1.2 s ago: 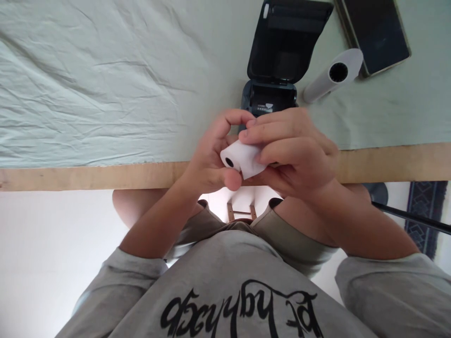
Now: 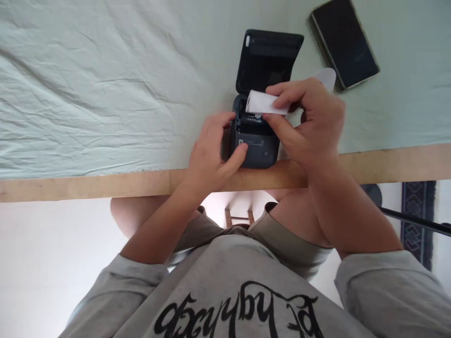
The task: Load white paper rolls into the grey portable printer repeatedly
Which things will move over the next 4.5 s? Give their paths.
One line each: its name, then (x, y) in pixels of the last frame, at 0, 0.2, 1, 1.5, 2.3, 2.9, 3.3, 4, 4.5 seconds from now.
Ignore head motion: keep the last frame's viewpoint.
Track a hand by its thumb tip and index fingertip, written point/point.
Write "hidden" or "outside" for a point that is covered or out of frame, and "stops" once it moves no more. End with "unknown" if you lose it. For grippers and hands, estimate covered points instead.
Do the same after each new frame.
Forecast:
white paper roll with narrow core: (266, 103) (264, 105) (259, 105) (257, 121) (257, 132) (255, 145) stops
left hand: (244, 146)/(239, 116) (245, 146)/(240, 118) (243, 146)/(239, 117) (243, 144)/(240, 117) (238, 147)/(236, 117) (238, 148)/(232, 112) (241, 146)/(244, 119) (253, 167)/(237, 114) (255, 173)/(236, 119)
right hand: (267, 113)/(272, 113) (264, 112)/(268, 114) (260, 112)/(264, 114) (264, 129)/(269, 134) (274, 88)/(291, 50) (280, 104)/(296, 132) (262, 122)/(291, 140) (273, 104)/(283, 142) (262, 125)/(281, 142)

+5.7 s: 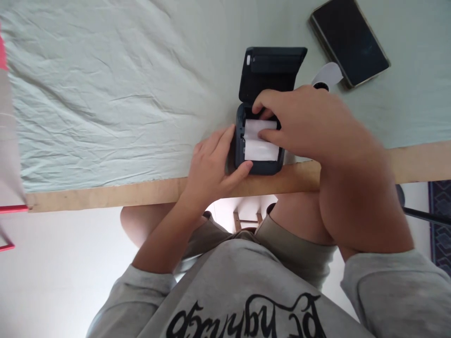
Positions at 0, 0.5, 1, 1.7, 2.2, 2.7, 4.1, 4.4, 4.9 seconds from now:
white paper roll with narrow core: (260, 132) (375, 70) hidden hidden (368, 96) stops
white paper roll with wide core: (324, 81) (324, 81) (324, 81) (324, 81) (299, 104) (301, 108) (301, 106) (303, 106) (303, 116)
right hand: (264, 134)/(256, 119) (369, 81)/(351, 68) unknown

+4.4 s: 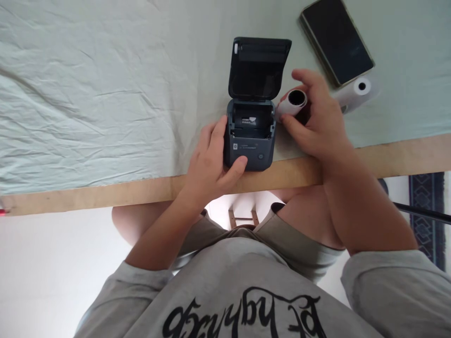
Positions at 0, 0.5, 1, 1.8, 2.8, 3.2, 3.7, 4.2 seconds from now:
white paper roll with wide core: (292, 103) (294, 113) (300, 105) (258, 105) (247, 131) (252, 135) (252, 147) (252, 147)
left hand: (247, 161)/(232, 118) (246, 161)/(232, 118) (249, 163)/(232, 118) (250, 166)/(230, 118) (246, 157)/(232, 117) (244, 160)/(233, 118) (242, 160)/(232, 119) (248, 163)/(244, 123)
right hand: (275, 119)/(281, 81) (272, 122)/(281, 110) (278, 116)/(290, 95) (252, 116)/(257, 110) (249, 157)/(255, 156) (276, 115)/(280, 91) (300, 100)/(296, 85) (258, 120)/(258, 105)

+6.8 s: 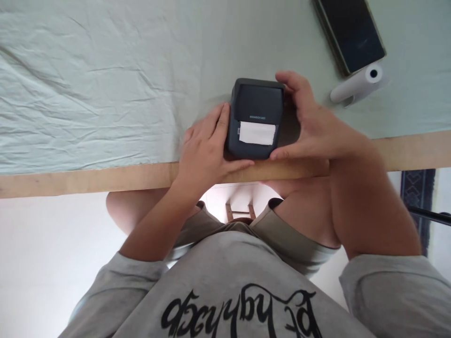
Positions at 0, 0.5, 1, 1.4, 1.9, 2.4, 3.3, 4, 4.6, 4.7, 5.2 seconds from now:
white paper roll with wide core: (256, 132) (256, 132) (256, 132) (256, 132) (256, 132) (258, 115) (317, 82) (300, 85) stops
left hand: (255, 167)/(234, 106) (253, 166)/(237, 106) (246, 142)/(235, 105) (244, 142)/(231, 107) (246, 143)/(232, 108) (246, 143)/(232, 108) (245, 143)/(230, 107) stops
right hand: (268, 165)/(266, 77) (266, 164)/(266, 76) (268, 129)/(270, 81) (273, 111)/(279, 78) (274, 96)/(268, 89) (267, 115)/(249, 101) (280, 91)/(301, 92) (325, 93)/(356, 38) (332, 97)/(348, 72) (331, 97)/(349, 71) (350, 112)/(370, 56)

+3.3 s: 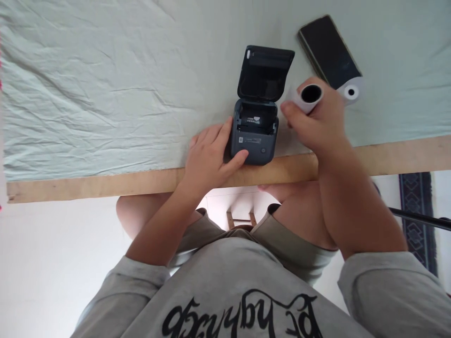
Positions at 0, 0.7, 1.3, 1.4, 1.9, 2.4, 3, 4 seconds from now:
white paper roll with narrow core: (349, 94) (349, 94) (341, 102) (341, 102) (343, 102) (335, 102) (325, 105) (319, 110)
white paper roll with wide core: (305, 98) (292, 100) stops
right hand: (274, 105)/(293, 106) (313, 107)/(332, 66) (322, 109)/(332, 88) (321, 110)/(333, 88) (339, 122)/(350, 77) (321, 116)/(332, 91) (317, 118)/(317, 96) (312, 126)/(307, 98)

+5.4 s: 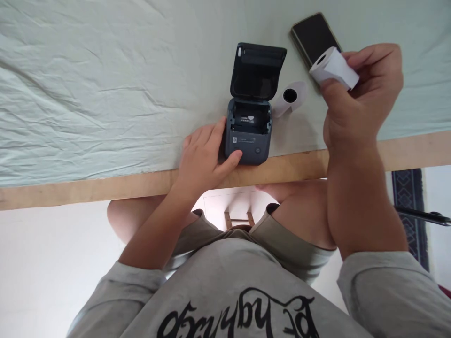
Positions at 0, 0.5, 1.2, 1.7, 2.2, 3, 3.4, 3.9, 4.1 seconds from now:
white paper roll with narrow core: (333, 72) (259, 105) (250, 113) (245, 120) (245, 129) (250, 135) (251, 143) stops
left hand: (238, 150)/(225, 119) (241, 151)/(226, 120) (241, 151)/(225, 121) (241, 150)/(226, 120) (242, 141)/(231, 116) (244, 150)/(231, 116) (245, 148)/(235, 113) (245, 150)/(243, 121) (245, 148)/(241, 121)
right hand: (320, 80)/(340, 70) (259, 118)/(270, 112) (253, 121)/(254, 123) (255, 125)/(252, 133) (244, 149)/(252, 160) (299, 75)/(285, 90) (254, 117)/(277, 141) (251, 124)/(281, 139) (249, 124)/(282, 137)

